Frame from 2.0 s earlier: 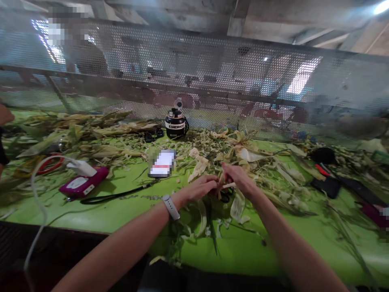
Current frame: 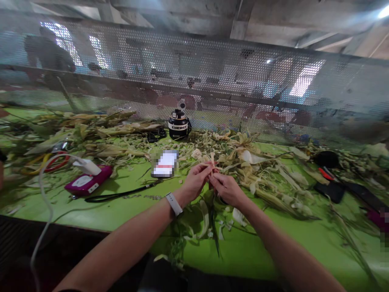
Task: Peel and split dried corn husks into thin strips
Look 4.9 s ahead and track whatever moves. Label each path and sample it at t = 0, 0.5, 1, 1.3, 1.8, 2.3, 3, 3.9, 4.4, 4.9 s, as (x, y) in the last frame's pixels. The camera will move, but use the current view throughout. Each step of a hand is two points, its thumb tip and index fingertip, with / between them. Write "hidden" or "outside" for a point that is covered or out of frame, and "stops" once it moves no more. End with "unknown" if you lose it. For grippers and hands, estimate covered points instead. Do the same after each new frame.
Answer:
small thin corn husk strip: (213, 165) (216, 164) (219, 167) (222, 172) (222, 174) (221, 173) (215, 175) (219, 174) (220, 166) (223, 169)
left hand: (215, 167)/(214, 166) (218, 167)/(216, 170) (215, 166)/(217, 171) (226, 177)/(222, 181) (224, 177)/(222, 184) (225, 178)/(222, 173) (218, 172)/(215, 166) (219, 171)/(219, 171) (218, 170)/(219, 169) (222, 172)/(221, 179)
right hand: (209, 178)/(216, 189) (215, 171)/(217, 181) (226, 163)/(226, 178) (223, 163)/(226, 174) (222, 164)/(225, 175) (224, 165)/(221, 168) (217, 173)/(212, 171) (222, 169)/(222, 168) (219, 171)/(219, 174) (225, 167)/(225, 173)

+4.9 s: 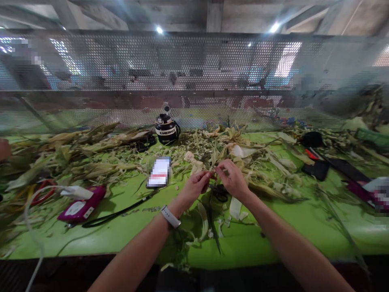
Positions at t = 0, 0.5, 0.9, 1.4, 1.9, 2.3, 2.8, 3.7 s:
small thin corn husk strip: (215, 170) (212, 172) (213, 172) (214, 175) (214, 175) (215, 175) (215, 173) (224, 164)
left hand: (214, 174)/(215, 180) (213, 174)/(213, 180) (214, 176)/(212, 184) (214, 181)/(213, 178) (214, 181)/(214, 184) (216, 181)/(217, 185) (216, 180)/(215, 187) (188, 159)/(191, 160)
right hand: (216, 168)/(217, 173) (214, 167)/(215, 173) (213, 167)/(218, 175) (213, 169)/(216, 176) (210, 172)/(215, 179) (210, 172)/(216, 178) (211, 169)/(219, 177) (228, 167)/(229, 170)

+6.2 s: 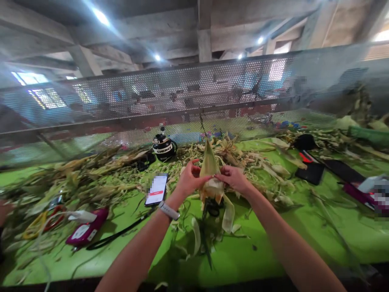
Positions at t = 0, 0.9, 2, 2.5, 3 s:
wide pale corn husk with dark tip: (210, 166) (197, 171) (207, 172) (203, 174) (171, 167)
left hand: (209, 175)/(199, 161) (198, 173)/(197, 172) (196, 171)/(189, 166) (205, 174)/(206, 169) (169, 160)/(171, 167)
right hand: (214, 175)/(220, 176) (210, 181)/(210, 182) (213, 172)/(213, 171) (208, 179)/(206, 173) (202, 216)/(196, 218)

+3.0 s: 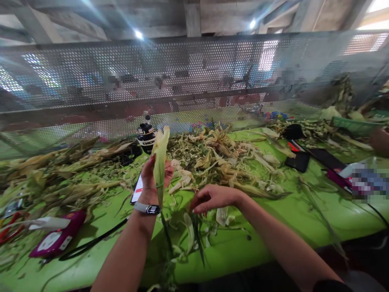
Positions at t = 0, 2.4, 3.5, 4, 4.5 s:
wide pale corn husk with dark tip: (160, 162) (179, 165) (240, 159) (244, 166) (244, 166)
narrow pale corn husk: (222, 215) (225, 190) (269, 144) hidden hidden
left hand: (157, 154)/(160, 162) (175, 165)/(176, 164) (241, 163)/(234, 153) (215, 187)/(214, 176) (208, 182)/(209, 173)
right hand: (196, 214)/(190, 215) (234, 162)/(232, 160) (271, 140)/(261, 138) (230, 148)/(227, 150) (221, 127)/(222, 126)

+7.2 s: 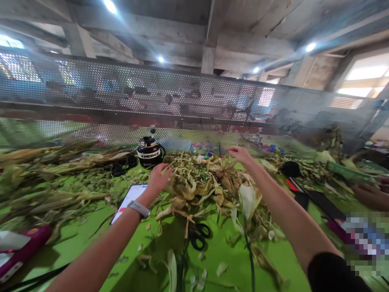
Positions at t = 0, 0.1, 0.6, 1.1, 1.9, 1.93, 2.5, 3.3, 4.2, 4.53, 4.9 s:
long green corn husk with pointed leaf: (221, 154) (221, 154) (223, 151) (226, 119) (217, 226) (216, 226) (201, 217) (207, 211) (208, 207) (207, 226) (209, 225)
left hand: (171, 168)/(170, 168) (173, 172)/(173, 171) (173, 180)/(174, 178) (190, 174)/(189, 168) (221, 221)/(221, 216) (221, 223)/(219, 219) (210, 210)/(204, 211) (212, 226)/(211, 212) (210, 221)/(202, 213) (210, 222)/(207, 212) (205, 224)/(211, 223)
right hand: (228, 153)/(226, 153) (221, 148)/(219, 148) (220, 140)/(219, 139) (233, 105)/(235, 92) (229, 159)/(232, 152) (229, 160)/(232, 153) (212, 183)/(211, 185) (219, 192)/(225, 201) (211, 208)/(214, 213) (213, 206)/(217, 210) (211, 208)/(215, 210)

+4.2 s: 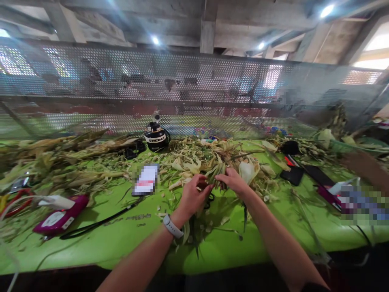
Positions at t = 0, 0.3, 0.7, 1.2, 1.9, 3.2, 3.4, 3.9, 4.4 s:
long green corn husk with pointed leaf: (212, 177) (212, 191) (214, 190) (214, 188) (211, 192) (212, 181) (210, 183) (207, 177) (199, 175)
left hand: (214, 186)/(207, 182) (214, 187)/(212, 181) (210, 189)/(215, 188) (214, 193)/(207, 187) (217, 193)/(212, 187) (211, 189)/(208, 194) (208, 191)/(207, 195) (202, 185)/(200, 192) (201, 171)/(199, 178)
right hand: (215, 178)/(218, 181) (217, 176)/(220, 179) (214, 177)/(218, 179) (209, 182)/(213, 183) (213, 176)/(218, 181) (215, 188)/(218, 192) (213, 189)/(217, 191) (247, 159)/(250, 165) (222, 168)/(228, 175)

